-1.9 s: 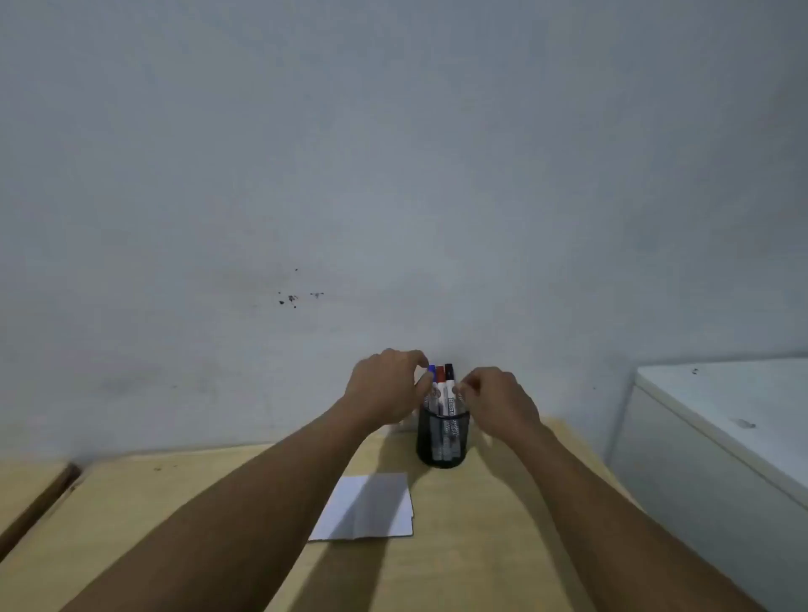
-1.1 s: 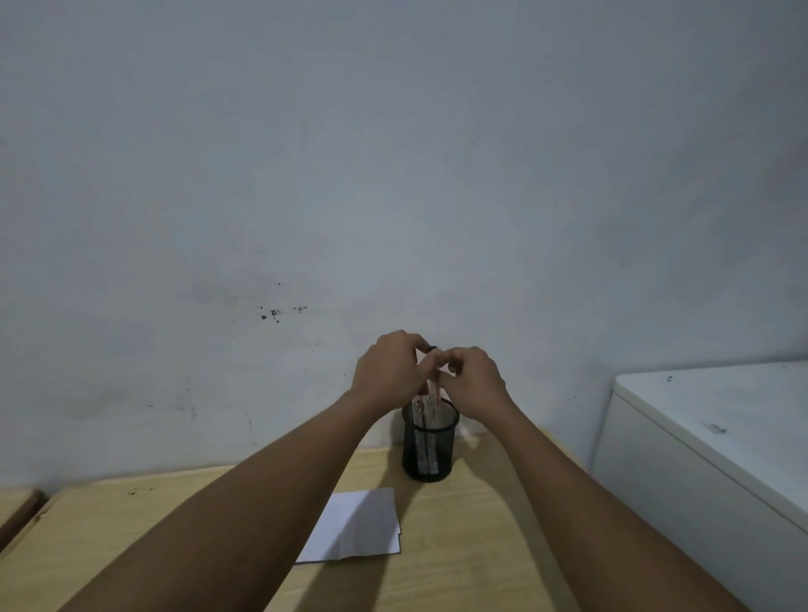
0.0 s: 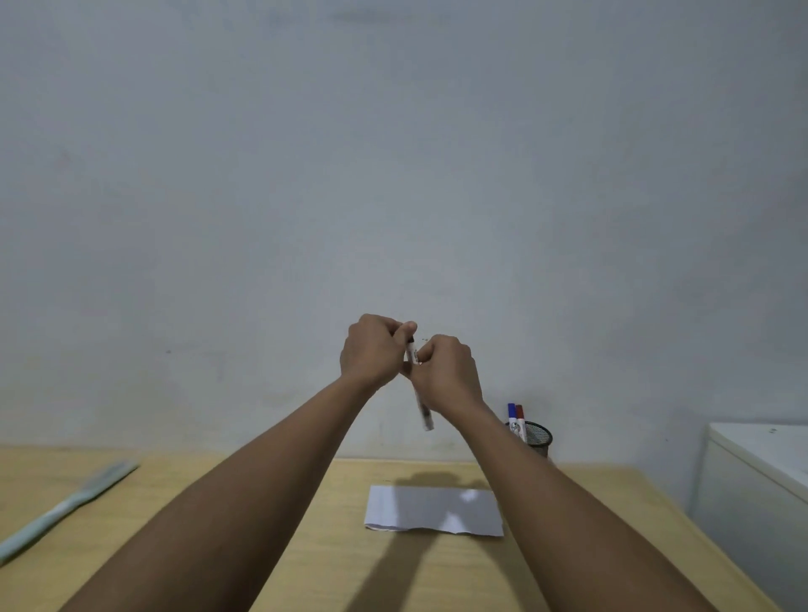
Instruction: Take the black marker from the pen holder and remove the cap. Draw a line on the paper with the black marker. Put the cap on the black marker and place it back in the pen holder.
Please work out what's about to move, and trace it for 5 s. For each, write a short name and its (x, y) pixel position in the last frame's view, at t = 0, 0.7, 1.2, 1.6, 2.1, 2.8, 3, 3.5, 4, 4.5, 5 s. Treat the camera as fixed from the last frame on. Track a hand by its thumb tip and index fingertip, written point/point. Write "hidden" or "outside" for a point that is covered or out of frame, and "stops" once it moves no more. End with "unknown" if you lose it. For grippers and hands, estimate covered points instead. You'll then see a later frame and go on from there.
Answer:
black marker: (419, 389) (413, 446) (405, 432) (397, 448) (398, 457) (397, 459) (401, 449) (432, 433) (474, 386) (539, 377) (548, 373)
black marker cap: (410, 338) hidden hidden (350, 475) (350, 475) (350, 475) (350, 475) (385, 445) (429, 408) (493, 399) (509, 391)
left hand: (409, 321)/(411, 346) (360, 458)/(359, 462) (359, 468)/(351, 460) (371, 506)/(373, 501) (372, 507)/(373, 499) (374, 507)/(369, 499) (374, 509)/(365, 503) (356, 472)/(355, 477) (426, 414)/(427, 408) (499, 405)/(496, 396) (514, 395)/(512, 385)
right hand: (408, 364)/(427, 377) (405, 424)/(411, 411) (404, 433)/(400, 419) (375, 462)/(378, 466) (377, 469)/(378, 473) (375, 474)/(377, 483) (382, 460)/(383, 470) (410, 445)/(411, 454) (445, 393)/(440, 401) (503, 379)/(505, 399) (528, 373)/(534, 397)

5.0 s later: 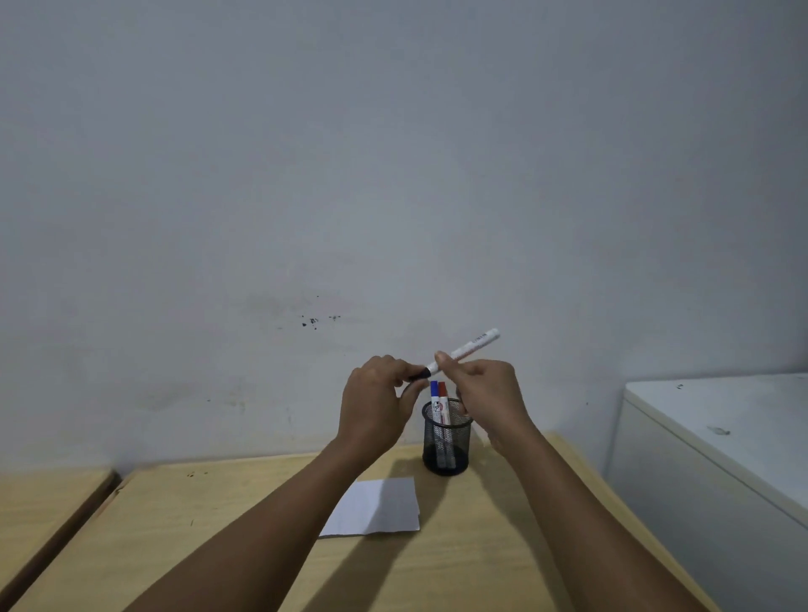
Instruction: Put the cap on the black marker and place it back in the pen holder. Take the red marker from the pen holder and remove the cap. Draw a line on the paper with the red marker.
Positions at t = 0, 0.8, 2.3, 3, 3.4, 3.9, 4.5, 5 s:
black marker: (461, 352) (463, 398) (452, 420) stops
black marker cap: (419, 375) (465, 367) (452, 387) stops
red marker: (447, 425) (447, 425) (380, 348) (344, 403) (344, 422) (311, 450) (312, 461) (310, 464)
red marker cap: (443, 389) hidden (326, 345) (246, 432) (246, 481) stops
left hand: (426, 379)/(423, 367) (450, 385)/(448, 382) (323, 338)/(328, 340) (251, 431)/(250, 424) (240, 485)/(239, 456) (268, 510)/(273, 495) (265, 518)/(273, 506) (267, 518)/(271, 508)
right hand: (441, 352)/(450, 378) (460, 384)/(464, 364) (345, 341)/(345, 339) (312, 416)/(317, 398) (316, 430)/(321, 425) (282, 461)/(283, 474) (284, 469)/(287, 479) (282, 476)/(284, 489)

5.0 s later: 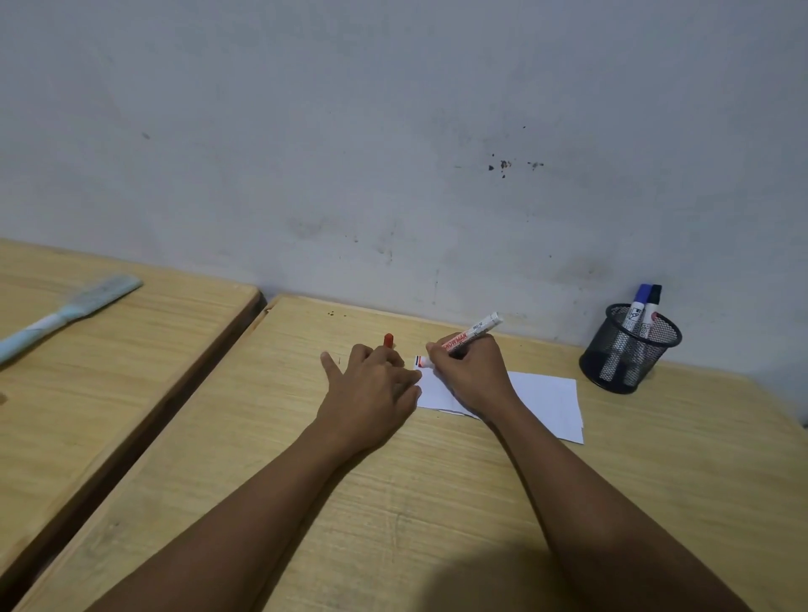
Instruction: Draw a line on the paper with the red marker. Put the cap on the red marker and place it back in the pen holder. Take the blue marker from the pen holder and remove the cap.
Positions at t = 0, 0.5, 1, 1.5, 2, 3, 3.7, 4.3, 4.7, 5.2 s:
red marker: (462, 339) (524, 297) (656, 255) outside (797, 242) (676, 314) (643, 334) stops
red marker cap: (389, 341) (446, 316) (541, 277) (711, 270) (709, 251) (688, 278) (655, 296) stops
blue marker: (625, 332) (625, 332) (625, 332) (625, 332) (625, 332) (634, 334) (669, 264) (742, 206) (695, 205) (625, 263)
blue marker cap: (643, 293) (643, 293) (643, 293) (643, 293) (643, 293) (645, 294) (644, 210) (599, 188) (563, 180) (458, 242)
left hand: (417, 382)/(416, 371) (397, 331)/(397, 340) (529, 273)/(537, 270) (720, 280)/(711, 263) (717, 262)/(711, 241) (645, 305)/(640, 293) (658, 217)/(656, 196) (639, 178)/(618, 183) (575, 148)/(567, 180) (480, 248)/(469, 231)
right hand: (430, 343)/(430, 357) (487, 294)/(479, 307) (593, 244)/(574, 264) (762, 227)/(751, 279) outside/(788, 264) (667, 308)/(695, 259) (697, 262)/(694, 246) (677, 179)/(673, 189) (619, 189)/(616, 181) (570, 262)/(579, 242)

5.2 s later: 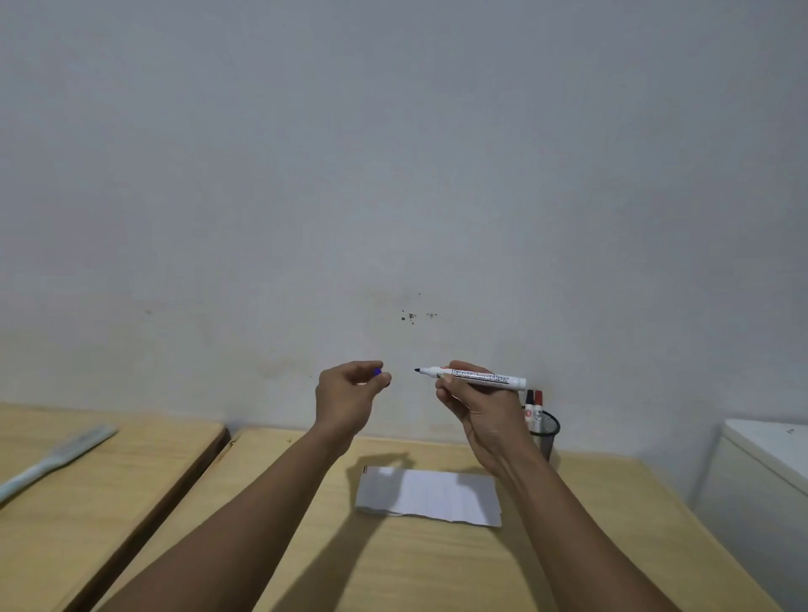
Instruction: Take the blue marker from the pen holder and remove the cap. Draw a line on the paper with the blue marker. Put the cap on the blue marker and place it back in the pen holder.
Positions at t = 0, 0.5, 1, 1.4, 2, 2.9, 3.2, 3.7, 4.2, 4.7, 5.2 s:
blue marker: (472, 377) (450, 415) (423, 420) (401, 439) (401, 441) (400, 442) (400, 443) (415, 424) (446, 413) (503, 372) (579, 350)
blue marker cap: (376, 372) (348, 437) (345, 450) (345, 450) (345, 450) (345, 450) (345, 450) (345, 450) (347, 437) (430, 384) (494, 359)
left hand: (390, 375)/(383, 364) (353, 437)/(352, 433) (351, 456)/(334, 436) (360, 486)/(361, 472) (360, 484)/(362, 474) (360, 485)/(362, 474) (360, 485)/(362, 475) (360, 486)/(346, 457) (353, 439)/(353, 440) (431, 388)/(434, 380) (501, 365)/(501, 356)
right hand: (443, 379)/(448, 366) (428, 417)/(427, 413) (401, 421)/(403, 432) (379, 449)/(378, 457) (377, 449)/(377, 457) (375, 451)/(376, 459) (374, 456)/(375, 463) (390, 430)/(389, 438) (420, 416)/(417, 425) (466, 369)/(456, 378) (522, 343)/(514, 362)

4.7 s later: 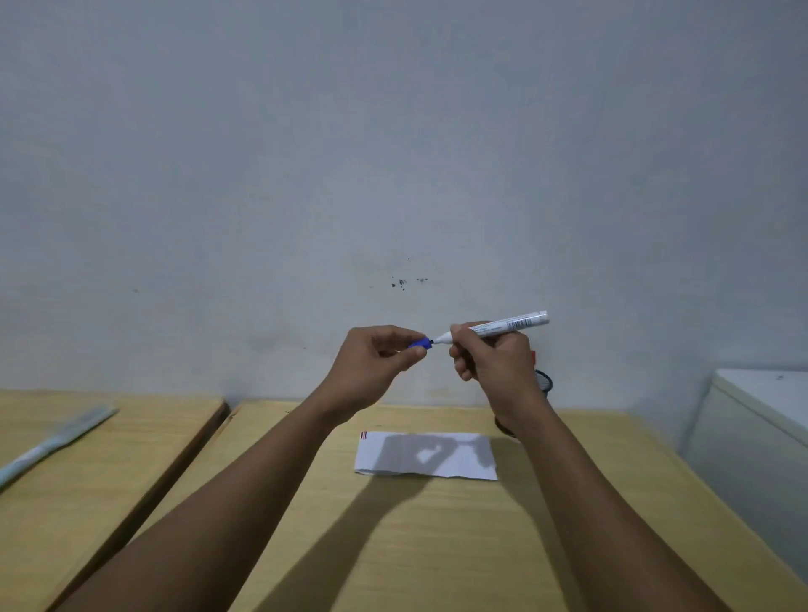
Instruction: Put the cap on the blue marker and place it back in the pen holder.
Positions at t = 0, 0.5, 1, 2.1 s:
blue marker: (492, 328) (559, 297) (564, 273) (550, 348)
blue marker cap: (420, 344) (482, 314) (489, 294) (561, 316)
left hand: (421, 349)/(424, 341) (489, 320)/(489, 311) (494, 296)/(497, 292) (546, 387)/(521, 345)
right hand: (456, 328)/(447, 338) (510, 296)/(502, 316) (524, 275)/(515, 290) (549, 340)/(568, 295)

